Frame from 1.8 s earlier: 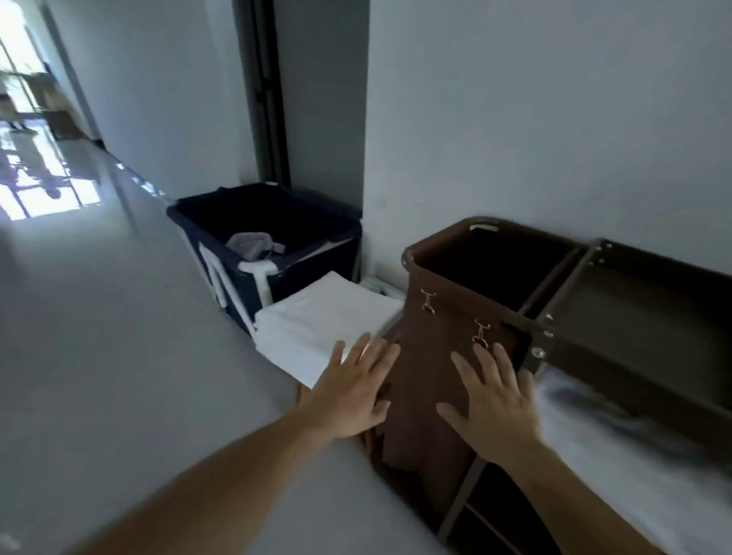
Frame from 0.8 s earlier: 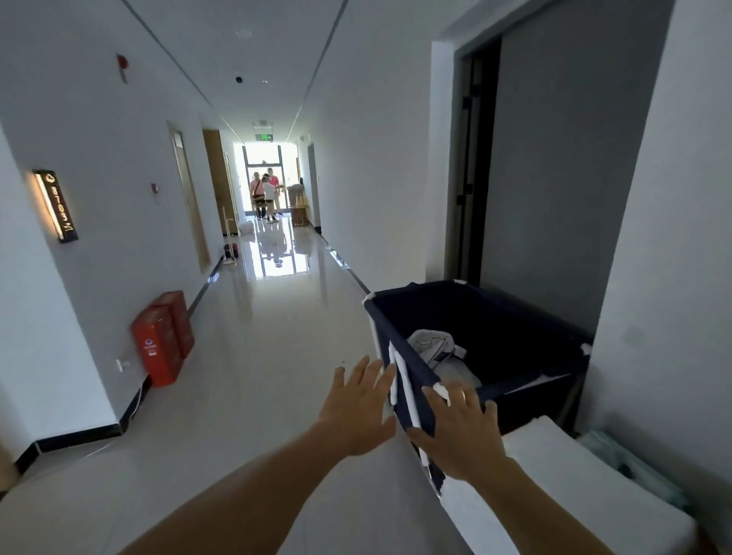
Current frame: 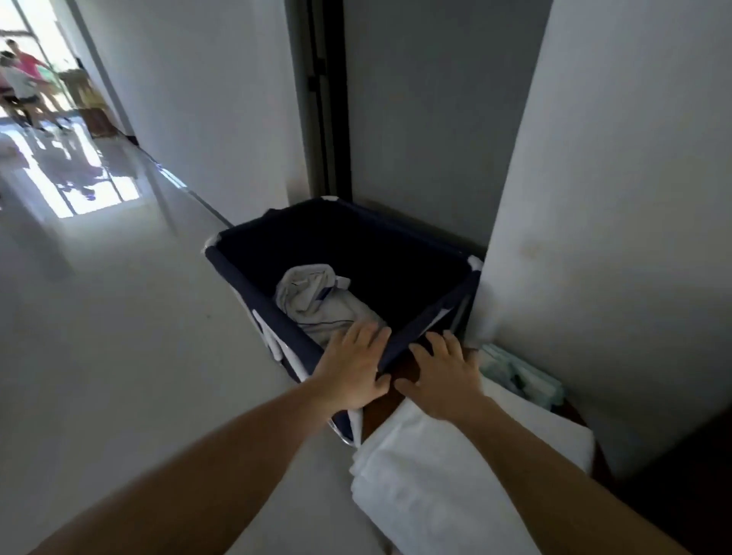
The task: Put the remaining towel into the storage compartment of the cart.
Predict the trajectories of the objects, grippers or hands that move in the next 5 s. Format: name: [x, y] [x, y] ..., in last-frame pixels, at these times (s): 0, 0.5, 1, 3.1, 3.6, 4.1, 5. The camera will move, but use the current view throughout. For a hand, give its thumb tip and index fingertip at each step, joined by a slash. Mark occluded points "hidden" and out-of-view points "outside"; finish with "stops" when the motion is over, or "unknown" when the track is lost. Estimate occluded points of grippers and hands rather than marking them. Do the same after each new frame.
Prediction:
stack of folded white towels: [463, 475] [463, 475] [463, 475] hidden hidden [488, 456] [514, 458]
left hand: [390, 375]/[386, 325] [456, 416]/[457, 378] [440, 430]/[429, 395] unknown
right hand: [394, 375]/[411, 336] [487, 430]/[512, 414] [523, 491]/[577, 492] unknown

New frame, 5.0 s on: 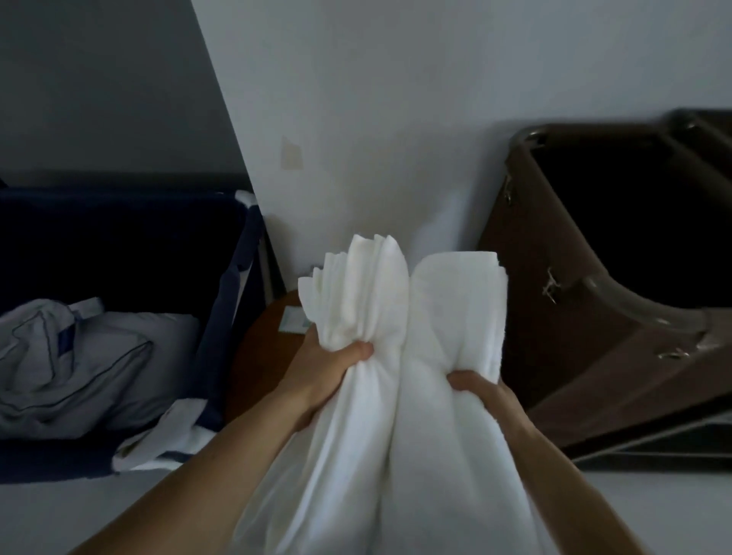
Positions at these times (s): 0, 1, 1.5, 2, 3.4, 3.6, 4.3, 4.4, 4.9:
stack of folded white towels: [398, 400] outside outside outside outside outside outside outside outside
left hand: [376, 342]/[348, 313] outside outside outside outside outside outside outside outside

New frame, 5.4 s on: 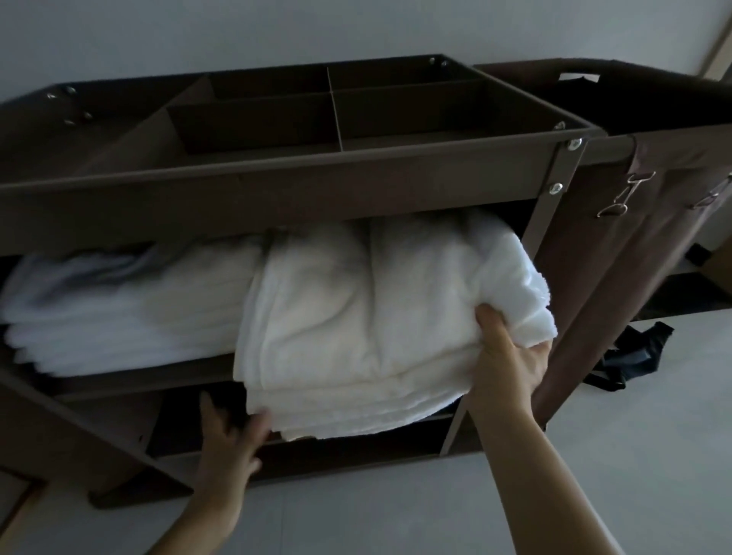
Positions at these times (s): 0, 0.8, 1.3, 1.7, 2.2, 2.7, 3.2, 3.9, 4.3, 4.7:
stack of folded white towels: [383, 320] [384, 320] [395, 327] [416, 299] [381, 286] [385, 283] [381, 284] [388, 276] stops
left hand: [266, 405]/[211, 378] [267, 367]/[313, 370] [299, 353]/[327, 368] [371, 269]/[378, 269] [289, 282]/[277, 268] [358, 323]/[335, 235] [342, 313]/[306, 250] [308, 327]/[313, 243] [273, 355]/[266, 265] [259, 347]/[258, 263]
right hand: [483, 306]/[522, 303] [482, 317]/[518, 309] [470, 329]/[512, 306] [455, 319]/[496, 297] [450, 262]/[481, 284] [394, 279]/[408, 247] [394, 282]/[428, 239] [433, 330]/[402, 256] [355, 357]/[341, 267] [338, 333]/[303, 278]

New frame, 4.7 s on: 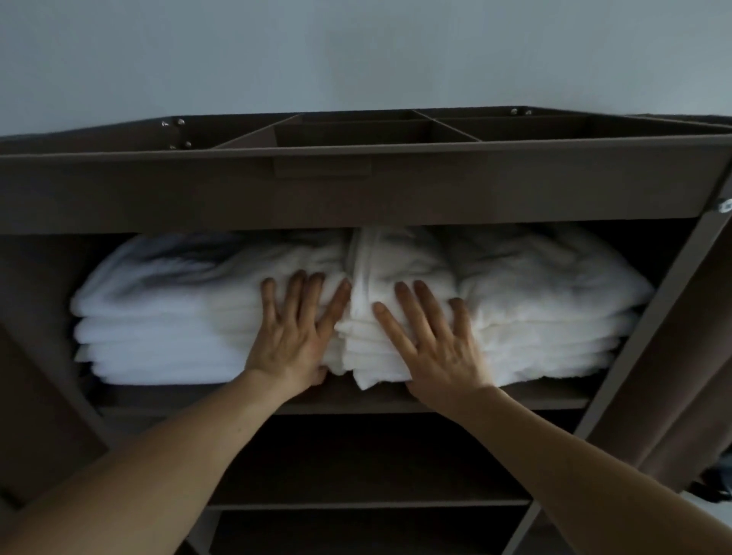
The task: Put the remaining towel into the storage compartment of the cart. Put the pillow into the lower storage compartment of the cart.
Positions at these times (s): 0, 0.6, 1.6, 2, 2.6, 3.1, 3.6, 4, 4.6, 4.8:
left hand: [321, 377]/[338, 281] [297, 364]/[323, 293] [418, 271]/[394, 232] [424, 253]/[407, 236] [384, 252]/[356, 233] [370, 329]/[358, 280] outside unknown
right hand: [414, 371]/[386, 301] [408, 384]/[386, 306] [483, 282]/[492, 245] [487, 251]/[486, 229] [439, 269]/[437, 238] [379, 353]/[390, 296] outside/[1, 352] unknown

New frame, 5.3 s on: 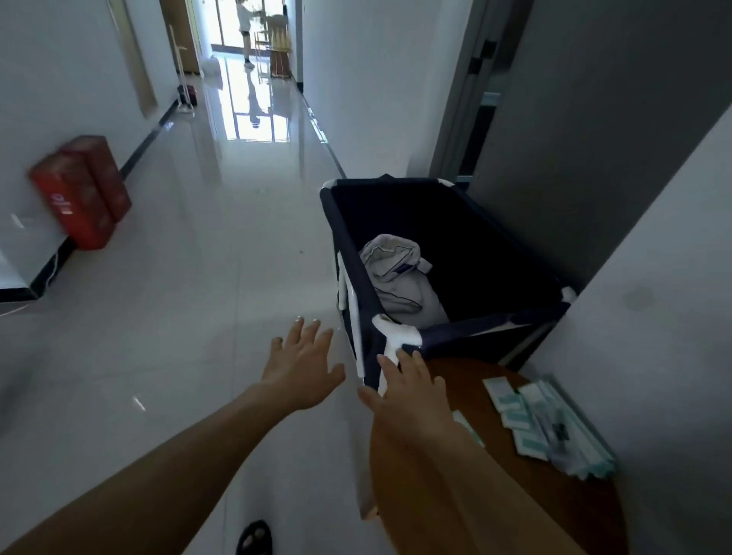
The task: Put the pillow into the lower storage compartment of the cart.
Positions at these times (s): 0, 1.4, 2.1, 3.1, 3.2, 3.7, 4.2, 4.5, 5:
white pillow with dark piping: [392, 269] [392, 269] [384, 271] [383, 287] [384, 283] [387, 287] [386, 277] [394, 240] [416, 171]
plain white pillow: [426, 307] [426, 307] [426, 307] [426, 307] [426, 307] [426, 307] [399, 302] [417, 260] [434, 196]
left hand: [343, 360]/[326, 321] [401, 229]/[407, 213] [384, 249]/[387, 247] [396, 267]/[405, 265] [397, 267]/[403, 266] [398, 285]/[395, 278] [401, 274]/[400, 274] [407, 235]/[408, 231] [440, 158]/[446, 156]
right hand: [361, 381]/[380, 349] [407, 234]/[423, 241] [386, 265]/[392, 278] [402, 291]/[400, 313] [409, 288]/[412, 294] [421, 292]/[420, 293] [406, 306]/[408, 316] [423, 262]/[425, 264] [467, 188]/[474, 192]

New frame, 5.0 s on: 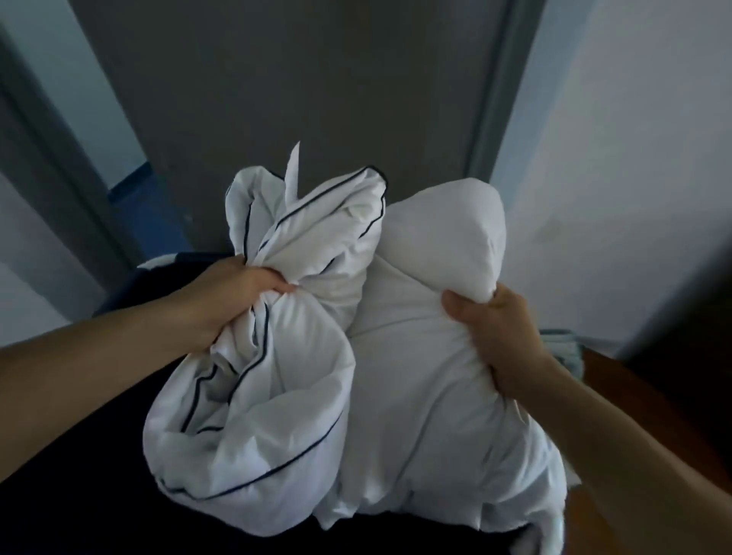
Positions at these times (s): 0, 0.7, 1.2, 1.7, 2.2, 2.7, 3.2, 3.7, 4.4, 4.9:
white pillow with dark piping: [274, 349] outside [719, 402] [655, 400] outside outside outside outside outside [696, 425]
plain white pillow: [429, 372] outside outside outside outside outside hidden hidden hidden hidden
left hand: [296, 287]/[288, 270] outside [724, 305]/[681, 290] [638, 313]/[628, 304] outside outside/[717, 345] outside outside outside/[714, 373] [659, 386]/[587, 365]
right hand: [436, 300]/[445, 293] outside outside [697, 444]/[672, 389] outside outside outside outside outside [713, 390]/outside

